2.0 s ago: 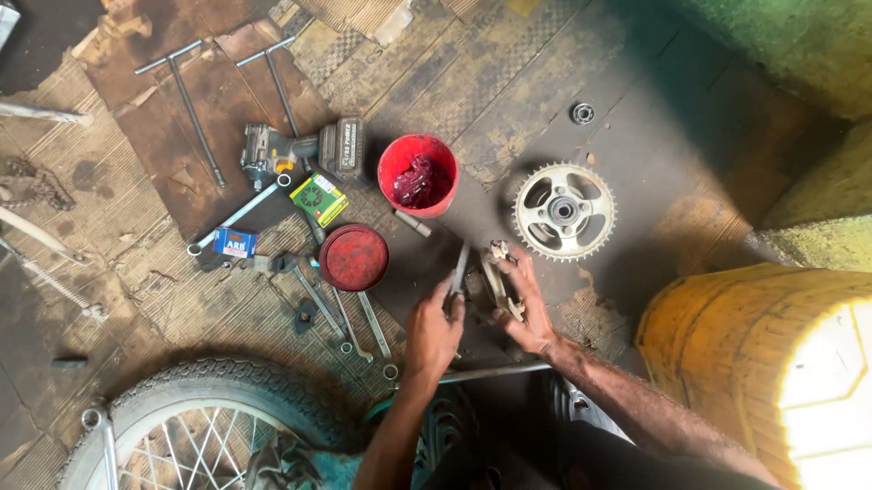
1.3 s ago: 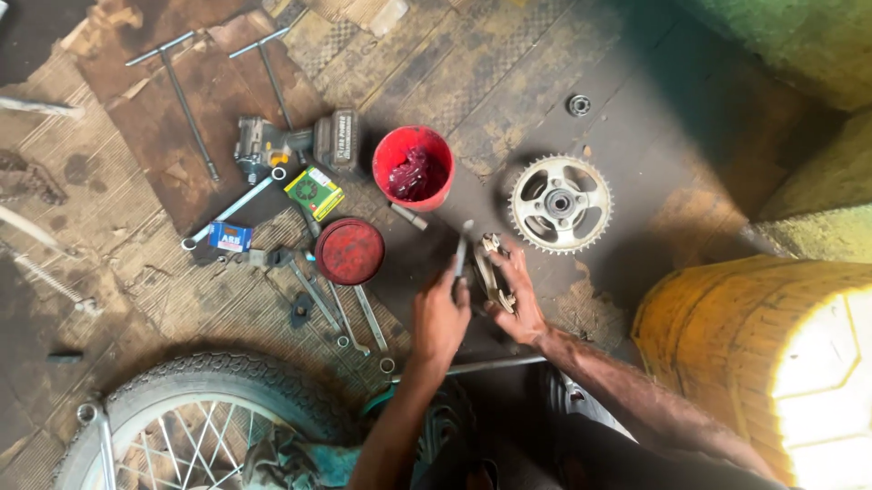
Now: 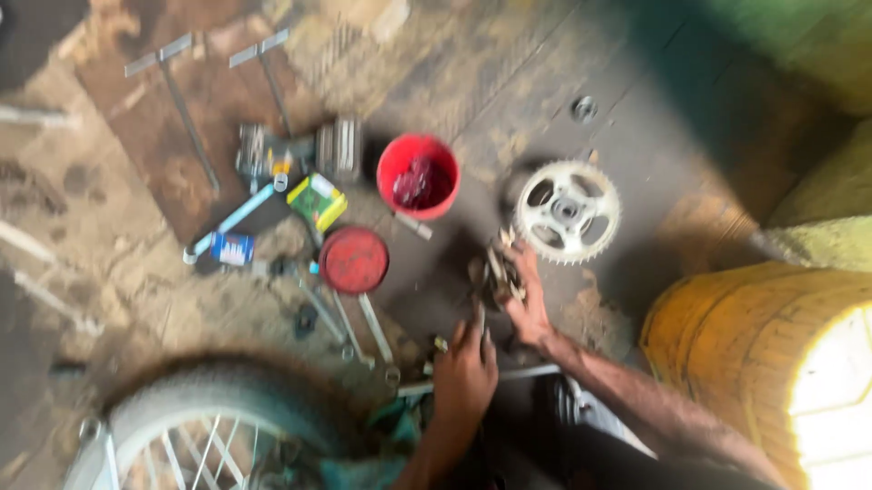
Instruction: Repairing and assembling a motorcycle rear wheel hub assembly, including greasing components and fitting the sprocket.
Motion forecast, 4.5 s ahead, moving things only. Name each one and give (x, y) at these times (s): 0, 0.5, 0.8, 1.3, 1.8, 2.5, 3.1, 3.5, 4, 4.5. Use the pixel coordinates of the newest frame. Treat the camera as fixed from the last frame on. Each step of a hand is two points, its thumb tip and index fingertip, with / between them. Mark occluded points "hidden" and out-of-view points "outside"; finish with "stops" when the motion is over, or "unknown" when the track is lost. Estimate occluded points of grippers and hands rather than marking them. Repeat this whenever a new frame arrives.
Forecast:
drum brake backing plate: (501, 276) (522, 284) (555, 328) (531, 311) (577, 339) (582, 283) (511, 317) (528, 319) (488, 321) (463, 327)
knife: (477, 302) (400, 285) (385, 294) (404, 304) (409, 301) (458, 347) stops
dirty cloth rag: (300, 470) (300, 470) (300, 470) (300, 470) (300, 470) (300, 470) (372, 405) (494, 312) (409, 421) (325, 476)
left hand: (487, 338)/(477, 302) (407, 317)/(382, 289) (396, 327)/(369, 297) (410, 331)/(391, 305) (403, 330)/(388, 308) (394, 368)/(364, 354) (369, 422)/(347, 410) (517, 343)/(512, 311) (386, 394)/(391, 375) (312, 473)/(295, 459)
right hand: (498, 295)/(499, 243) (548, 330)/(527, 243) (628, 396)/(575, 287) (600, 259)/(552, 248) (634, 256)/(592, 259) (657, 256)/(616, 240) (585, 261)/(532, 260) (555, 303)/(508, 281) (530, 307)/(493, 285) (496, 273)/(460, 270)

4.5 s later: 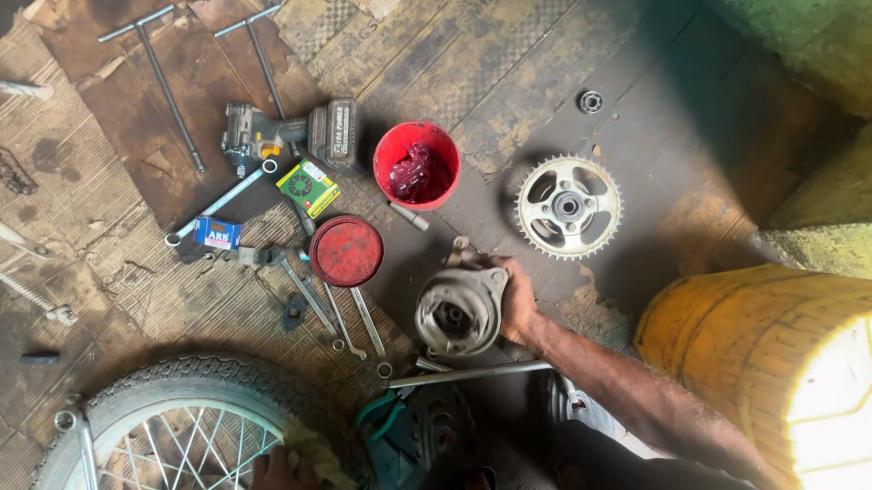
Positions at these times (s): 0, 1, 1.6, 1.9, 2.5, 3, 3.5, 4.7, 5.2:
drum brake backing plate: (459, 312) (467, 288) stops
left hand: (303, 457)/(285, 444) (312, 422)/(296, 428) (365, 252)/(349, 240) (395, 282)/(381, 263) (403, 319)/(395, 316) (429, 336)/(420, 326) (424, 353)/(410, 328) (476, 350)/(477, 324) (475, 346)/(475, 321)
right hand: (492, 258)/(455, 255) (555, 247)/(539, 247) (568, 246)/(549, 241) (524, 270)/(504, 260) (551, 265)/(535, 255) (500, 338)/(497, 330) (496, 347)/(493, 335) (587, 196)/(585, 184) (576, 193)/(570, 182)

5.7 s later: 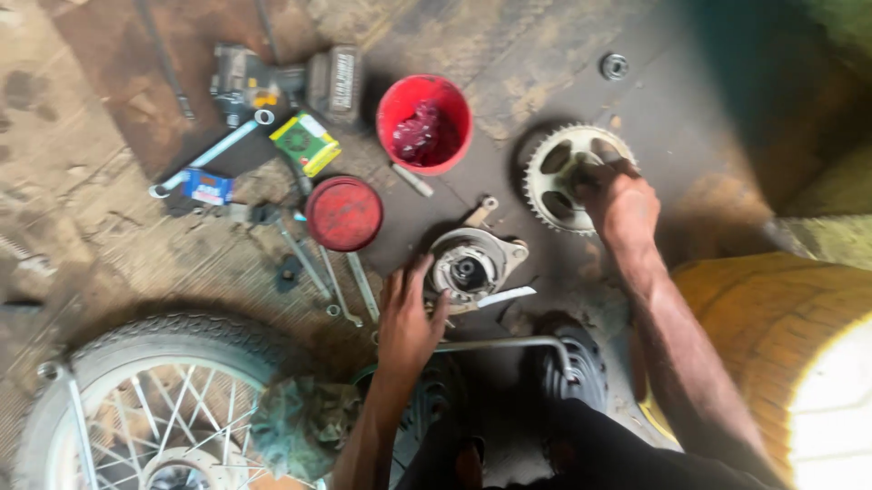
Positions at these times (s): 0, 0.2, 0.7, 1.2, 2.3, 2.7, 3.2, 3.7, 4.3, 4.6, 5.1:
drum brake backing plate: (467, 265) (467, 265) (469, 269) (408, 231) stops
sprocket with hub: (578, 178) (578, 178) (578, 178) (578, 178) (578, 178) (571, 181) (578, 185) (567, 242) (513, 279) (494, 287) (468, 298)
metal spacer sleeve: (430, 322) (430, 322) (430, 322) (430, 322) (463, 326) (453, 314) (456, 296) (490, 281) (475, 286) hidden hidden
left hand: (444, 290)/(431, 260) (488, 302)/(434, 241) (459, 268)/(438, 231) (410, 236)/(390, 191) (477, 340)/(467, 317) (462, 327)/(462, 317) (464, 305)/(460, 284) (492, 287)/(482, 265) (485, 284)/(474, 272) (463, 293)/(458, 289) (437, 310)/(437, 299)
right hand: (576, 193)/(589, 172) (564, 190)/(590, 176) (550, 230)/(556, 213) (562, 220)/(559, 206) (555, 207)/(585, 165) (559, 205)/(588, 170) (565, 194)/(599, 161) (587, 234)/(564, 229) (522, 284)/(520, 268) (501, 298)/(505, 276) (491, 301)/(491, 289)

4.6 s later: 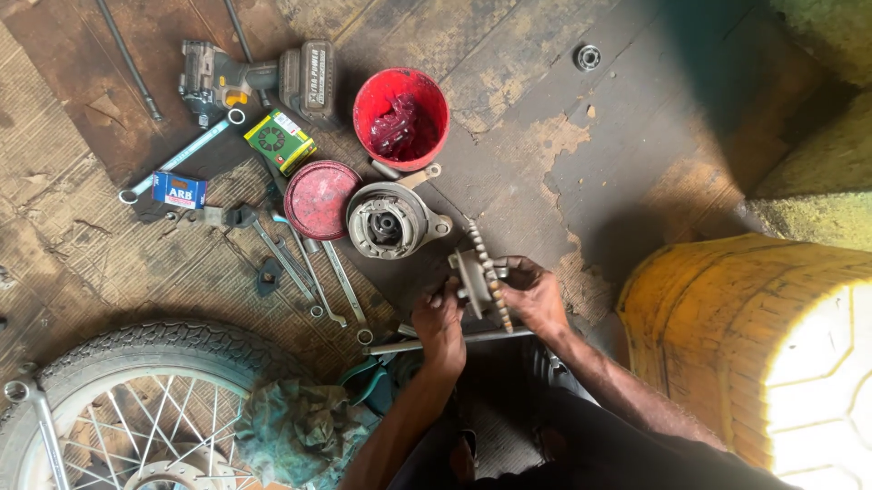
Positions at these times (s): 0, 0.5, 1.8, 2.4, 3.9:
sprocket with hub: (482, 276) (457, 289) (453, 288) (460, 281) (530, 214)
left hand: (454, 286)/(449, 282) (428, 304)/(427, 293) (433, 309)/(429, 295) (441, 312)/(446, 296) (487, 250)/(474, 219)
right hand: (491, 289)/(495, 267) (481, 292)/(480, 280) (464, 291)/(455, 265) (478, 284)/(467, 268) (541, 219)/(544, 205)

